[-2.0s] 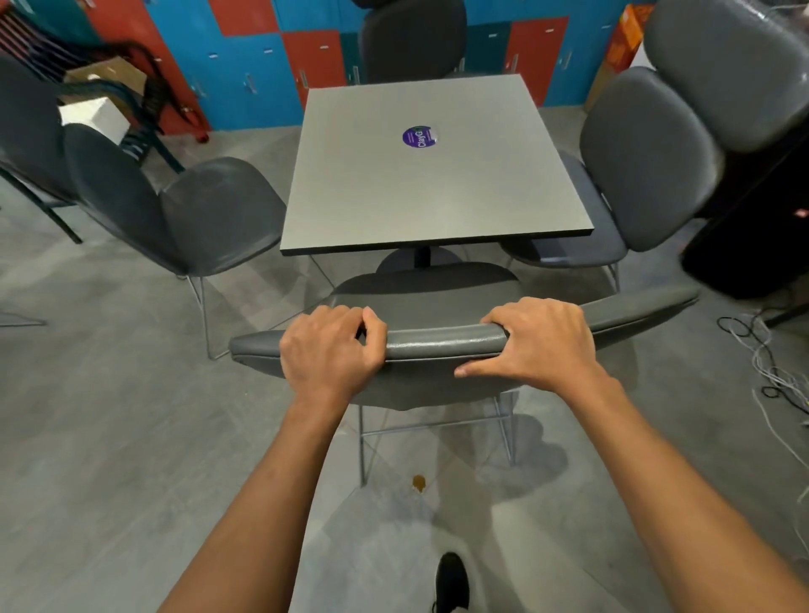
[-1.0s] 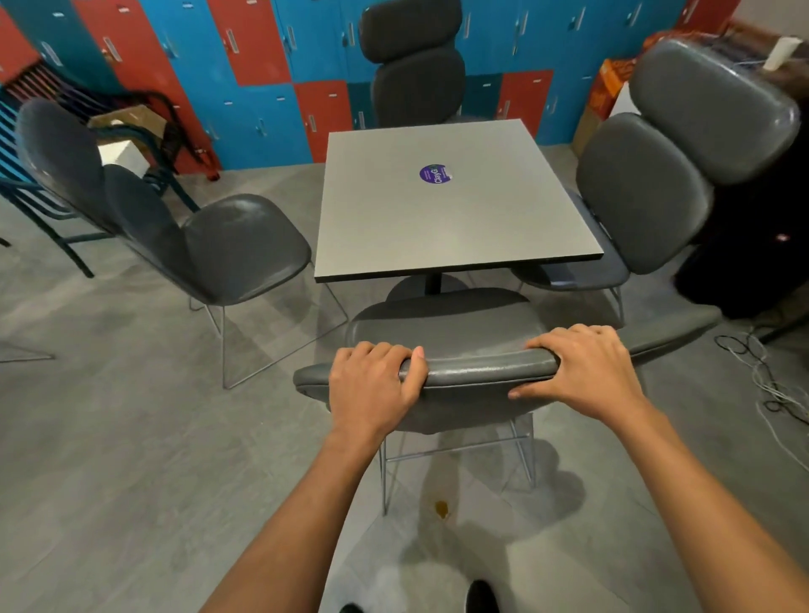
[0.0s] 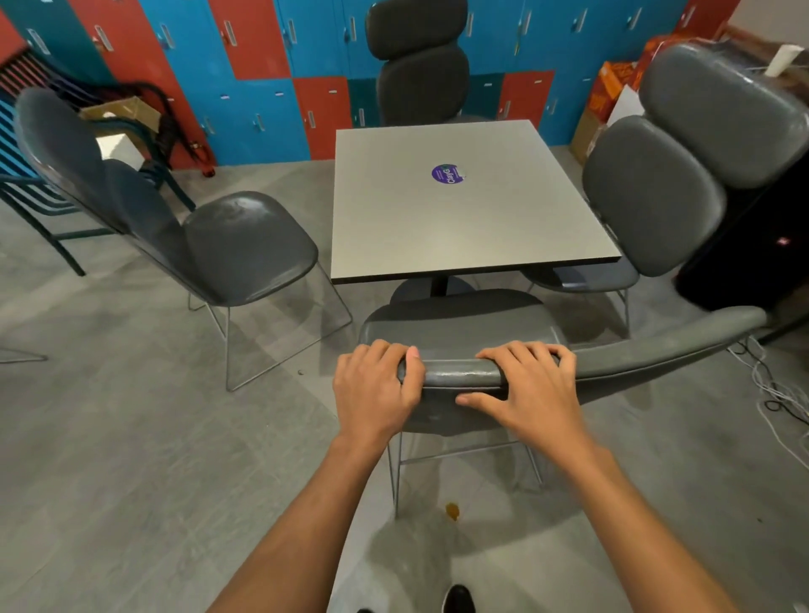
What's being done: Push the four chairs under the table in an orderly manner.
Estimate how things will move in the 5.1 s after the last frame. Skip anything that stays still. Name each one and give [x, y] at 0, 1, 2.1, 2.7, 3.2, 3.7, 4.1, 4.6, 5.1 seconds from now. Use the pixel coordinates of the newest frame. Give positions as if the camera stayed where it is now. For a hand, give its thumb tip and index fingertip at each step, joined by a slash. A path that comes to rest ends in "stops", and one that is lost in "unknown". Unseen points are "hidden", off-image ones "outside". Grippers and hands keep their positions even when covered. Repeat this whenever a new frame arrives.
gray padded chair: [181, 246] [181, 246] [181, 246] [181, 246] [181, 246] [173, 229] [171, 224] [162, 215] [149, 205]
left hand: [406, 350]/[406, 367] [204, 350]/[217, 360] outside outside [0, 110]/[17, 105] [35, 105]/[55, 116] [32, 106]/[43, 120] stops
right hand: [456, 392]/[476, 360] [236, 378]/[255, 333] outside outside outside/[12, 108] [7, 123]/[47, 122] [18, 137]/[62, 138] [7, 137]/[59, 152] [3, 136]/[43, 162]

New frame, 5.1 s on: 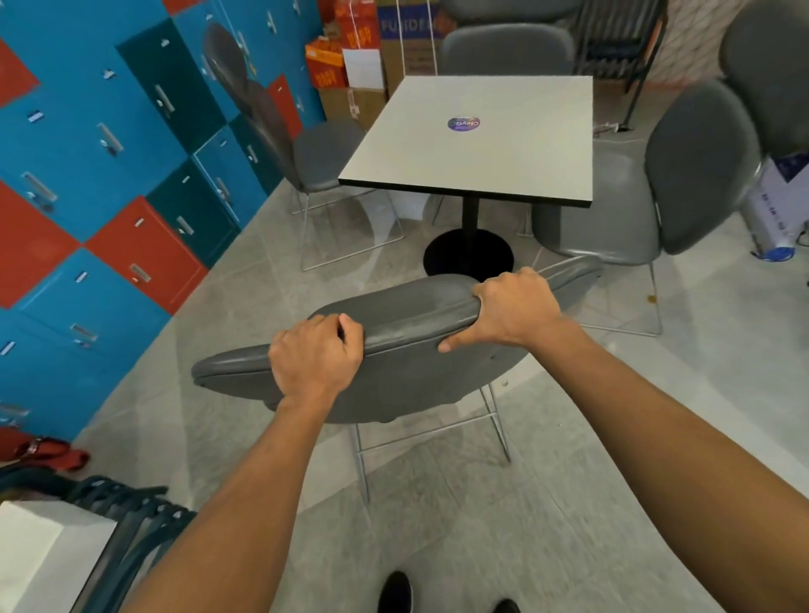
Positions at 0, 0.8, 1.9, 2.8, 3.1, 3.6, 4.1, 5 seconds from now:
gray padded chair: [411, 348] [405, 360] [416, 323] [427, 291] [428, 290] [478, 315] stops
left hand: [341, 317]/[335, 349] [285, 321]/[276, 347] [308, 242]/[301, 270] [337, 193]/[333, 219] [337, 196]/[332, 220] [323, 207]/[333, 213] [212, 218]/[213, 192] [164, 154]/[156, 137]
right hand: [437, 348]/[492, 317] [369, 383]/[434, 371] [377, 293]/[435, 290] [402, 234]/[451, 235] [401, 237]/[450, 240] [366, 240]/[409, 221] [211, 201]/[243, 191] [180, 140]/[196, 125]

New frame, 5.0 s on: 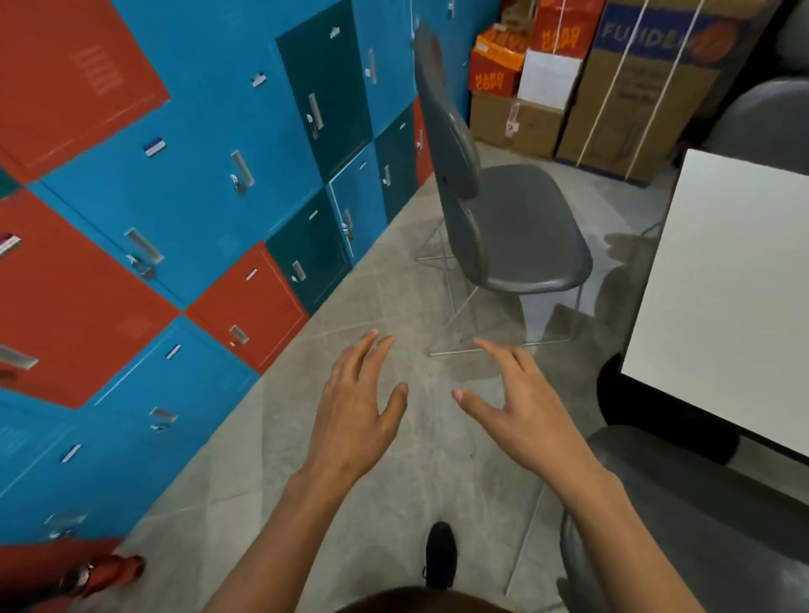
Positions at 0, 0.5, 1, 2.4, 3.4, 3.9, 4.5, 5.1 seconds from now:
gray padded chair: [487, 227] [487, 227] [487, 227] [483, 206] [480, 205] [470, 216] [503, 253] [504, 253]
left hand: [401, 383]/[387, 334] [377, 228]/[367, 197] [388, 104]/[386, 77] [436, 38]/[432, 57] [435, 37]/[426, 54] [437, 45]/[428, 57] [500, 56]/[490, 67] [492, 56]/[481, 67]
right hand: [456, 386]/[478, 333] [417, 213]/[438, 180] [419, 109]/[436, 89] [412, 69]/[439, 93] [413, 78]/[435, 102] [403, 76]/[416, 105] [438, 76]/[443, 116] [432, 74]/[442, 110]

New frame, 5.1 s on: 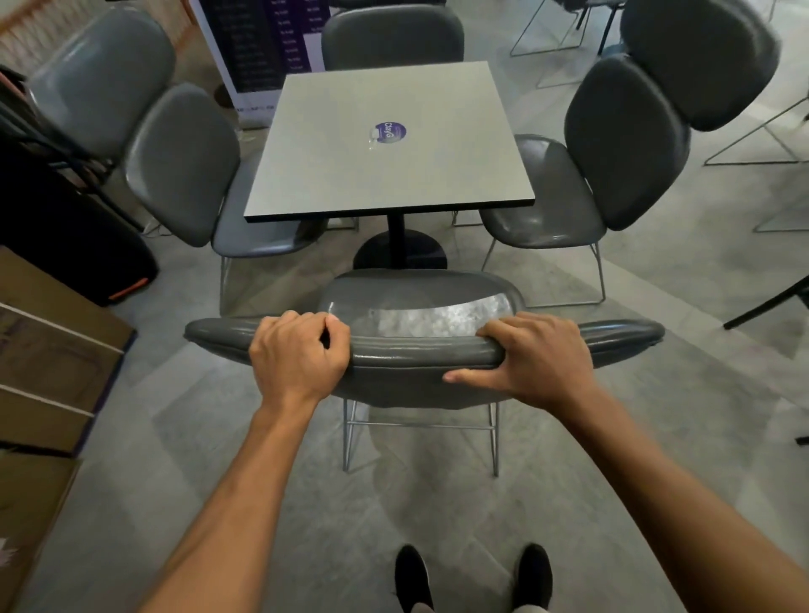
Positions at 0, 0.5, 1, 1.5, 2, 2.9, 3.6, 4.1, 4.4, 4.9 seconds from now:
gray padded chair: [420, 348] [425, 334] [454, 305] [461, 300] [458, 294] [430, 304] [437, 346] [439, 347] [439, 337] [414, 294]
left hand: [328, 315]/[325, 349] [327, 310]/[327, 345] [358, 278]/[358, 312] [348, 283]/[349, 317] [341, 274]/[342, 306] [352, 274]/[343, 307] [355, 315]/[338, 364] [352, 329]/[347, 372] [344, 325]/[338, 363] [318, 271]/[312, 302]
right hand: [450, 373]/[482, 344] [510, 309]/[524, 327] [543, 257]/[551, 282] [535, 264]/[540, 291] [529, 259]/[534, 285] [529, 256]/[534, 283] [540, 293]/[547, 321] [539, 275]/[547, 300] [538, 274]/[544, 300] [505, 247]/[511, 272]

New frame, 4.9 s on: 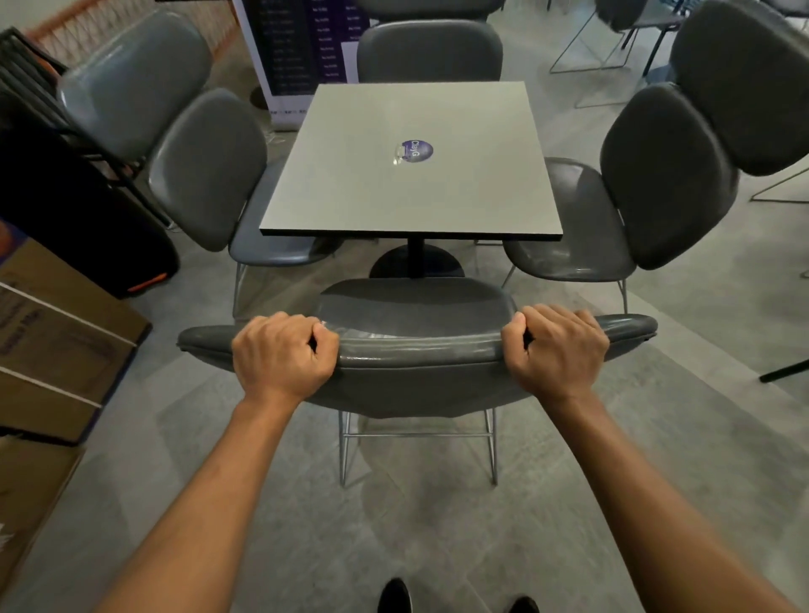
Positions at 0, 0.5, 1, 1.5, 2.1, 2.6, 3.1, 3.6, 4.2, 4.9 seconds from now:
gray padded chair: [417, 354] [415, 349] [413, 346] [412, 346] [411, 349] [161, 136] stops
left hand: [315, 320]/[307, 350] [300, 310]/[294, 338] [300, 303]/[295, 333] [299, 301]/[298, 332] [304, 320]/[312, 332] [169, 365]/[147, 322] outside outside outside [29, 89]/[34, 67]
right hand: [524, 310]/[527, 338] [506, 308]/[508, 337] [509, 303]/[510, 329] [508, 303]/[511, 327] [498, 312]/[502, 336] [383, 297]/[387, 299] [78, 321]/[100, 295] [12, 260]/[28, 239] outside/[3, 155] [31, 69]/[45, 56]

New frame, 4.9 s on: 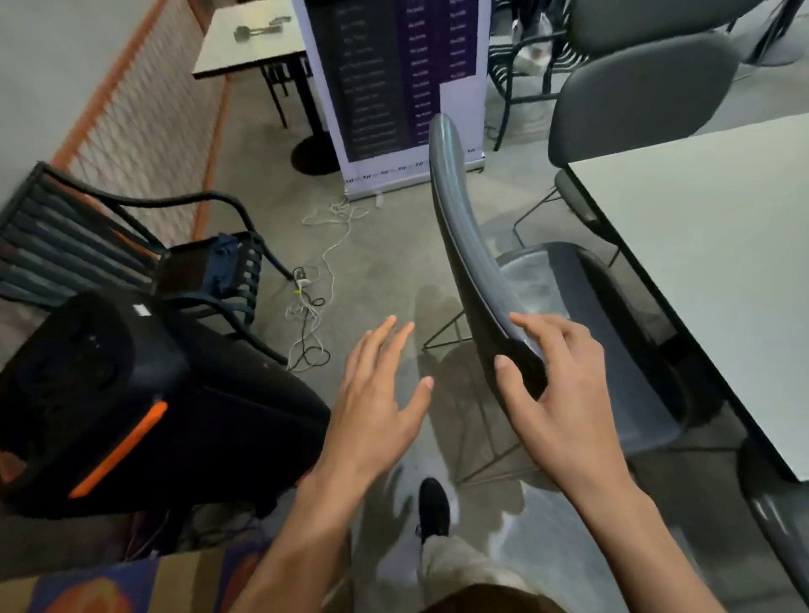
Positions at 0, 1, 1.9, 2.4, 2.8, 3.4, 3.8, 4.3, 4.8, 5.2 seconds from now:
gray padded chair: [531, 335] [524, 318] [523, 317] [525, 319] [527, 321] [528, 314] [542, 323] [542, 328] [531, 321] [532, 321]
left hand: [428, 376]/[410, 319] [438, 203]/[476, 175] [436, 202]/[466, 184] [440, 228]/[476, 205] [442, 223]/[466, 203] [454, 209]/[465, 186] [476, 236]/[477, 206] [471, 246]/[467, 214] [454, 230]/[462, 203] [463, 230]/[469, 199]
right hand: [504, 360]/[514, 317] [451, 243]/[515, 242] [446, 239]/[499, 289] [447, 249]/[500, 288] [457, 269]/[514, 310] [467, 255]/[516, 304] [498, 278]/[565, 326] [493, 285]/[556, 343] [467, 273]/[522, 329] [474, 268]/[525, 326]

